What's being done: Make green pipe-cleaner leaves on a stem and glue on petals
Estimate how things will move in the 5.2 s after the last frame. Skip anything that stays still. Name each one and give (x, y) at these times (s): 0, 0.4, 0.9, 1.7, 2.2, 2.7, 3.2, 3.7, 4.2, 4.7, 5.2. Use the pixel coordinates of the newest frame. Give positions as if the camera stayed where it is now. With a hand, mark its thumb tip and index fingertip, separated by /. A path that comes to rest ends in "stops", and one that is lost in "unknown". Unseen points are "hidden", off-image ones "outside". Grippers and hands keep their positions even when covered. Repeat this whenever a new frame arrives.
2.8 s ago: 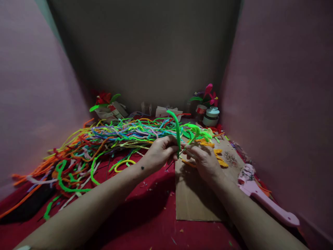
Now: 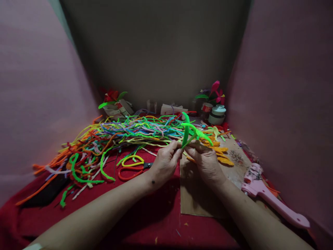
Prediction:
light green pipe-cleaner flower on a stem: (196, 133) (195, 132) (199, 138) (200, 135) (202, 136) (200, 137) (197, 135) (194, 134) stops
darker green pipe-cleaner leaf: (187, 126) (185, 125) (189, 126) (194, 138) (210, 142) (208, 143) (196, 135) (188, 125) (186, 126) (185, 128) (188, 135)
left hand: (183, 150)/(187, 152) (182, 149)/(182, 155) (185, 153)/(181, 161) (184, 150)/(183, 152) (184, 150)/(180, 159) (186, 156)/(185, 160) (184, 150)/(181, 158) (180, 156)/(177, 164) (184, 155)/(184, 154) (183, 153)/(180, 159) (181, 156)/(183, 159)
right hand: (186, 148)/(183, 142) (186, 151)/(184, 146) (186, 150)/(184, 143) (185, 150)/(183, 144) (184, 150)/(183, 143) (185, 150)/(185, 147) (183, 152)/(181, 146) (184, 153)/(180, 149) (184, 149)/(179, 145) (183, 152)/(178, 150) (182, 156)/(177, 149)

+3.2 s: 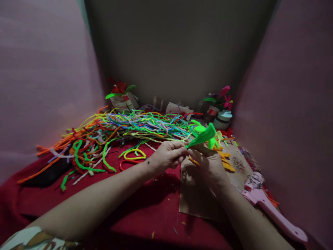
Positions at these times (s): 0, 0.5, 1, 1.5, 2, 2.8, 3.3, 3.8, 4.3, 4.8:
darker green pipe-cleaner leaf: (204, 136) (197, 126) (195, 126) (194, 128) (196, 136) (200, 142) (210, 141) (210, 144) (208, 147) (207, 151)
left hand: (190, 150)/(186, 158) (186, 155)/(182, 162) (189, 155)/(189, 154) (188, 153)/(185, 158) (187, 155)/(188, 158) (188, 153)/(188, 157) (186, 153)/(188, 155) (188, 151)/(186, 162) (185, 160)/(187, 157) (180, 157)/(184, 161)
right hand: (189, 151)/(188, 145) (190, 153)/(186, 148) (190, 149)/(185, 144) (189, 152)/(184, 149) (188, 156)/(183, 148) (189, 152)/(185, 155) (188, 153)/(184, 149) (188, 153)/(186, 151) stops

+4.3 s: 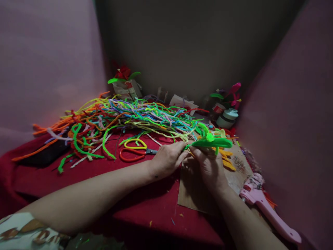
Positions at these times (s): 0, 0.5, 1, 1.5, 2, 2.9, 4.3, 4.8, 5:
darker green pipe-cleaner leaf: (213, 144) (212, 147) (205, 127) (203, 126) (202, 124) (203, 133) (221, 145) (223, 140) (223, 139)
left hand: (188, 154)/(190, 151) (183, 150)/(186, 155) (194, 150)/(188, 157) (193, 153)/(190, 159) (192, 148)/(186, 156) (192, 154)/(193, 154) (188, 154)/(193, 146) (191, 148)/(189, 155) (192, 149)/(188, 156)

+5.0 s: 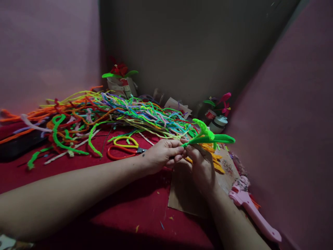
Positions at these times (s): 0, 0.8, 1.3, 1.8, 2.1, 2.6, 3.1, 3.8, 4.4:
darker green pipe-cleaner leaf: (216, 139) (206, 130) (204, 132) (205, 135) (200, 125) (194, 124) (195, 127) (195, 130) (199, 133)
left hand: (187, 149)/(182, 155) (185, 150)/(185, 155) (184, 155)/(184, 158) (184, 152)/(180, 159) (186, 149)/(181, 158) (185, 147)/(181, 156) (187, 157)/(186, 158) (184, 149)/(183, 156) (184, 149)/(183, 155)
right hand: (188, 146)/(183, 147) (189, 147)/(188, 152) (187, 148)/(185, 152) (186, 148)/(183, 150) (186, 147)/(182, 151) (188, 147)/(184, 145) (188, 148)/(184, 144) (185, 147)/(179, 147) (187, 148)/(185, 148)

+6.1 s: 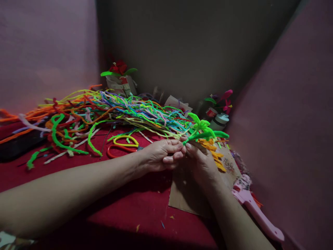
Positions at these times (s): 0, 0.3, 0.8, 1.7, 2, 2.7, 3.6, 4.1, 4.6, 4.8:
darker green pipe-cleaner leaf: (212, 135) (213, 134) (206, 142) (197, 124) (196, 129) (195, 127) (196, 132) (208, 133) (210, 134) (213, 134)
right hand: (188, 145)/(182, 140) (187, 145)/(182, 142) (184, 145)/(182, 144) (184, 143)/(180, 142) (186, 144)/(180, 140) (187, 139)/(181, 150) (183, 143)/(179, 143) (186, 144)/(182, 146) (187, 146)/(182, 143) (188, 145)/(182, 140)

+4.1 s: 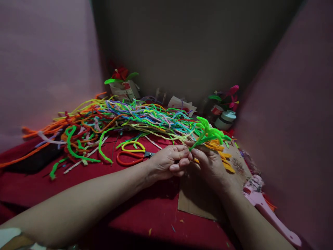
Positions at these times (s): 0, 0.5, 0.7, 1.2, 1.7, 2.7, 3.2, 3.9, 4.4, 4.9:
light green pipe-cleaner flower on a stem: (207, 131) (207, 131) (206, 133) (205, 137) (203, 141) (220, 129) (216, 129) (221, 130) stops
darker green pipe-cleaner leaf: (213, 138) (215, 137) (219, 137) (224, 140) (230, 143) (212, 137) (209, 137) (211, 140) (209, 143) (208, 144)
right hand: (192, 149)/(187, 151) (192, 151)/(188, 147) (194, 150)/(187, 144) unknown

